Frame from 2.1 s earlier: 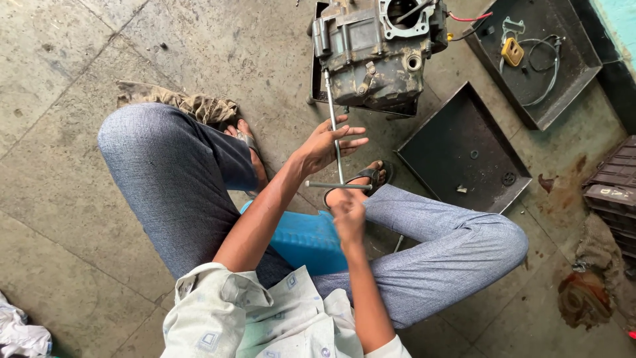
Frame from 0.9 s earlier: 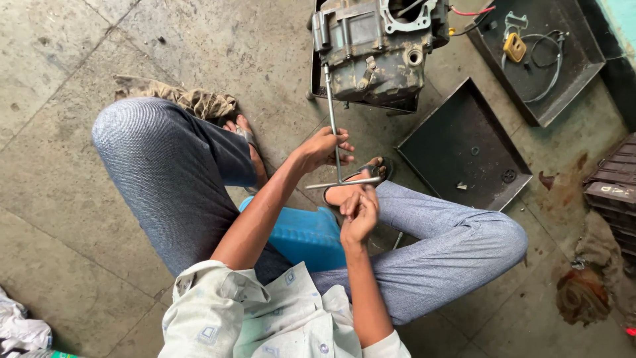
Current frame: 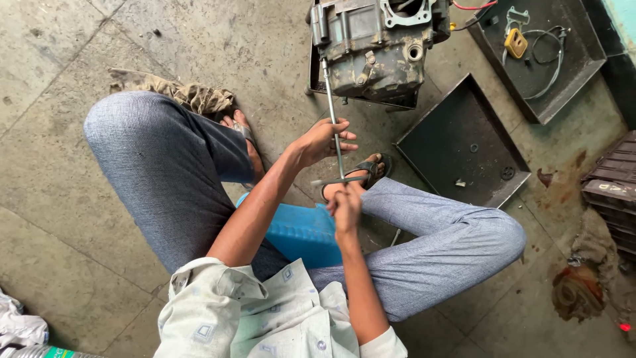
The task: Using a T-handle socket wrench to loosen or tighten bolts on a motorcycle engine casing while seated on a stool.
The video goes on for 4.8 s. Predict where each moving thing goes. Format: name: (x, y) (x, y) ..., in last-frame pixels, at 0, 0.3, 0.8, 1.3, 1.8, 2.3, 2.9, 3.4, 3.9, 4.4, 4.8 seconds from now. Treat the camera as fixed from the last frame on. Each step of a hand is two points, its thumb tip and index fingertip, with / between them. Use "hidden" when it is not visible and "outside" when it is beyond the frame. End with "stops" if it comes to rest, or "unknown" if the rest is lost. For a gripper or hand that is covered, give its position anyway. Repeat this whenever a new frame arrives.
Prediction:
left hand: (345, 122)/(349, 124) (345, 123)/(349, 124) (344, 124)/(345, 123) (343, 123)/(342, 119) (342, 124)/(342, 119) (342, 121)/(344, 117) (344, 121)/(344, 115) stops
right hand: (337, 193)/(332, 186) (324, 204)/(311, 188) (331, 203)/(322, 181) (329, 207)/(326, 179) (335, 211)/(341, 178) (334, 209)/(332, 178) (325, 209)/(321, 176) (329, 212)/(327, 188) (343, 206)/(351, 168) (351, 207)/(358, 165) (322, 199)/(326, 184)

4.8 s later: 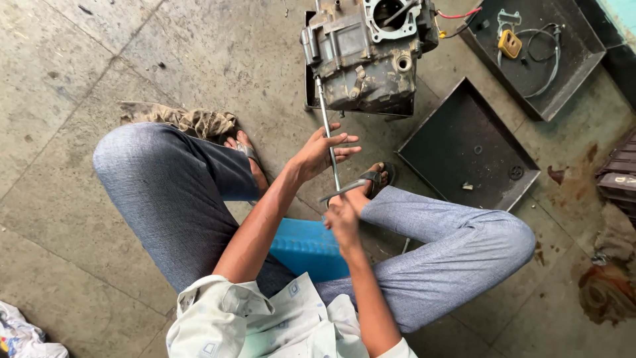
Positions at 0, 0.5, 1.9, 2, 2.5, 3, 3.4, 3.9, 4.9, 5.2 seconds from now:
right hand: (327, 212)/(329, 197) (317, 218)/(320, 192) (332, 232)/(319, 190) (310, 231)/(301, 202) (316, 228)/(306, 198) (321, 224)/(314, 201) (320, 226)/(314, 199) (333, 212)/(333, 192) (359, 198)/(359, 178) (356, 133)/(356, 124)

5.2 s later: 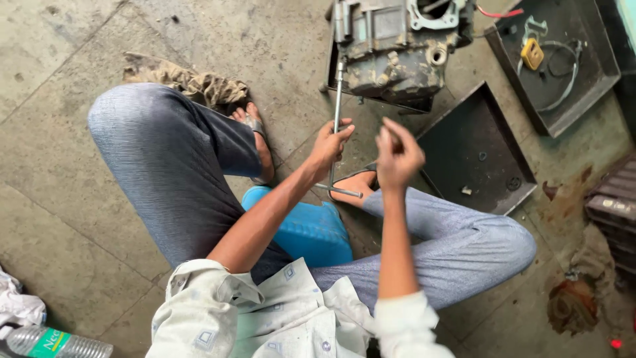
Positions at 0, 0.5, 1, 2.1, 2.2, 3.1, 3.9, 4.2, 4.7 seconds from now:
steel T-handle socket wrench: (336, 129) (329, 127) (329, 127) (326, 124) (329, 124) (327, 134) (331, 139) (330, 140) (341, 146)
left hand: (353, 130)/(351, 123) (347, 120)/(339, 122) (346, 123)/(338, 124) (347, 122)/(339, 123) (349, 125)/(340, 124) (346, 134)/(341, 135) (347, 136)/(342, 138) (345, 137)/(340, 139) (359, 143)/(354, 144)
right hand: (386, 130)/(388, 120) (356, 56)/(356, 63) (352, 62)/(353, 69) (352, 82)/(358, 86) (359, 108)/(367, 115) (432, 173)/(437, 173) (428, 171)/(430, 170) (431, 171)/(432, 170) (450, 139)/(445, 132)

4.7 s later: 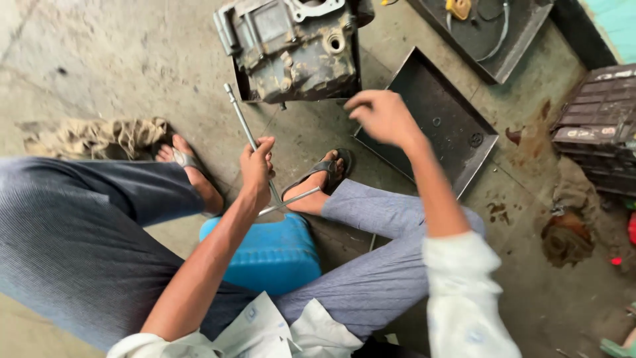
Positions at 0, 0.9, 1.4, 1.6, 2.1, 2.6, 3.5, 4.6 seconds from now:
steel T-handle socket wrench: (254, 148) (249, 148) (258, 159) (249, 163) (280, 144) (287, 142) (289, 142) (293, 141)
left hand: (271, 139)/(269, 142) (263, 136)/(258, 147) (271, 144)/(266, 147) (271, 146)/(265, 152) (286, 152)/(286, 145) (294, 154)/(292, 145) (296, 150)/(293, 141) (304, 139)/(306, 126)
right hand: (357, 112)/(351, 105) (315, 314)/(296, 293) (305, 248)/(293, 211) (275, 220)/(281, 187) (301, 187)/(288, 178) (302, 186)/(291, 175) (292, 190)/(294, 174) (305, 225)/(304, 204)

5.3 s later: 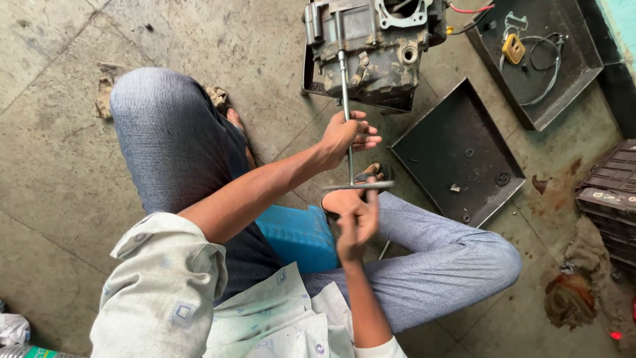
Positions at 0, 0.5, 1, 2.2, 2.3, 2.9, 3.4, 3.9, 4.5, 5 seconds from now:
right hand: (347, 210)/(371, 180) (336, 214)/(371, 179) (329, 237)/(322, 219) (325, 215)/(324, 220) (330, 231)/(332, 236) (327, 206)/(320, 189) (328, 208)/(328, 187) (346, 204)/(365, 175) (309, 229)/(301, 190) (334, 208)/(341, 191)

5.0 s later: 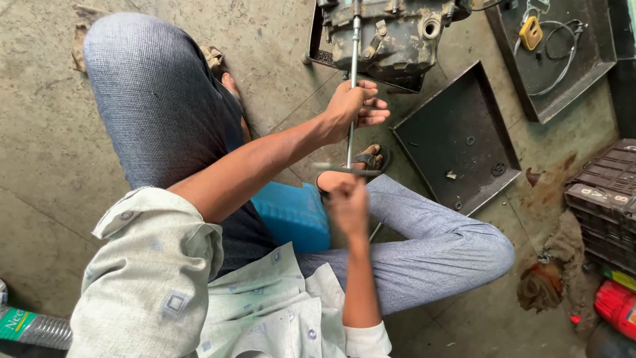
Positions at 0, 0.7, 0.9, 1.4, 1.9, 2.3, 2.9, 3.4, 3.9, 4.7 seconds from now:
left hand: (371, 92)/(372, 86) (371, 90)/(373, 84) (371, 88)/(374, 85) (366, 87)/(367, 85) (368, 86)/(371, 82) (365, 84)/(369, 80) (367, 85)/(372, 83) (363, 92)/(366, 94) (356, 93)/(372, 103) (361, 91)/(376, 103)
right hand: (333, 189)/(343, 172) (343, 192)/(340, 193) (302, 214)/(305, 213) (346, 191)/(341, 178) (324, 201)/(323, 182) (351, 198)/(372, 164) (311, 215)/(310, 169) (341, 171)/(354, 149) (397, 200)/(371, 175) (355, 183)/(372, 151)

